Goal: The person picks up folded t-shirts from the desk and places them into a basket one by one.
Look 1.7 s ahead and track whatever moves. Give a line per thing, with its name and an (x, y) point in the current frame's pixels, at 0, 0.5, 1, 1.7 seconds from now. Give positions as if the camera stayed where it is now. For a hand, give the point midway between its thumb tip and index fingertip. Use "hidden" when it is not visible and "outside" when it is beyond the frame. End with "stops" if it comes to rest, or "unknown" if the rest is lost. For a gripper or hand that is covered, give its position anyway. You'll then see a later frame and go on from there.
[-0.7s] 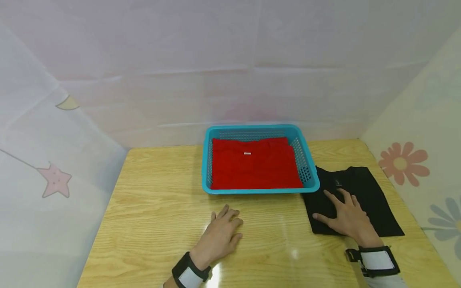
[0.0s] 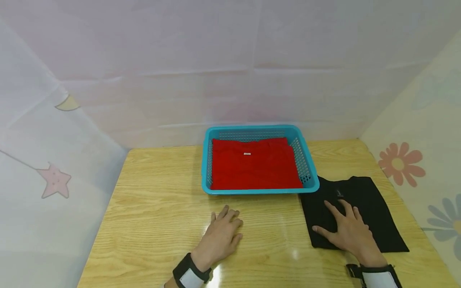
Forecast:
folded black t-shirt: (352, 213) (351, 223) (351, 230) (343, 238)
left hand: (247, 233) (246, 232) (247, 232) (289, 239)
right hand: (326, 215) (326, 224) (325, 231) (316, 244)

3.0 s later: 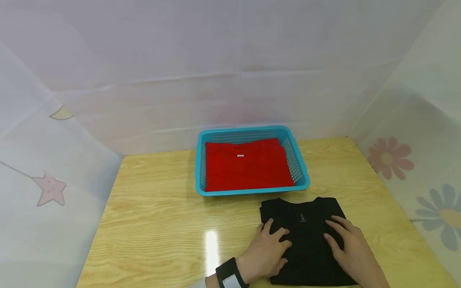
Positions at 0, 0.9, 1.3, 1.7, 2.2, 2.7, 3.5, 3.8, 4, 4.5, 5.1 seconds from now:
folded black t-shirt: (309, 240) (287, 244) (275, 246) (267, 245) (259, 247) stops
left hand: (295, 255) (274, 257) (263, 257) (256, 257) (248, 257) (244, 245) (223, 227) (220, 231) (226, 236) (234, 234) (232, 234)
right hand: (330, 231) (316, 240) (305, 243) (297, 243) (289, 245) (285, 234) (301, 224) (297, 231) (292, 233) (284, 236) (288, 236)

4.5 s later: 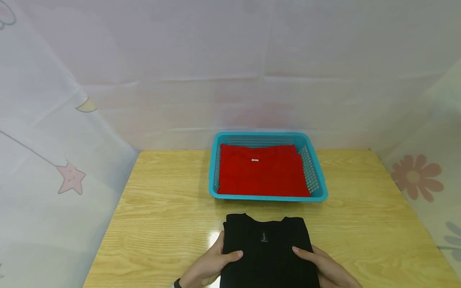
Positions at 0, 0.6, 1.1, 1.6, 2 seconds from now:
folded black t-shirt: (268, 258) (268, 258) (268, 255) (270, 244) (269, 227)
left hand: (244, 240) (242, 240) (237, 237) (236, 225) (234, 202)

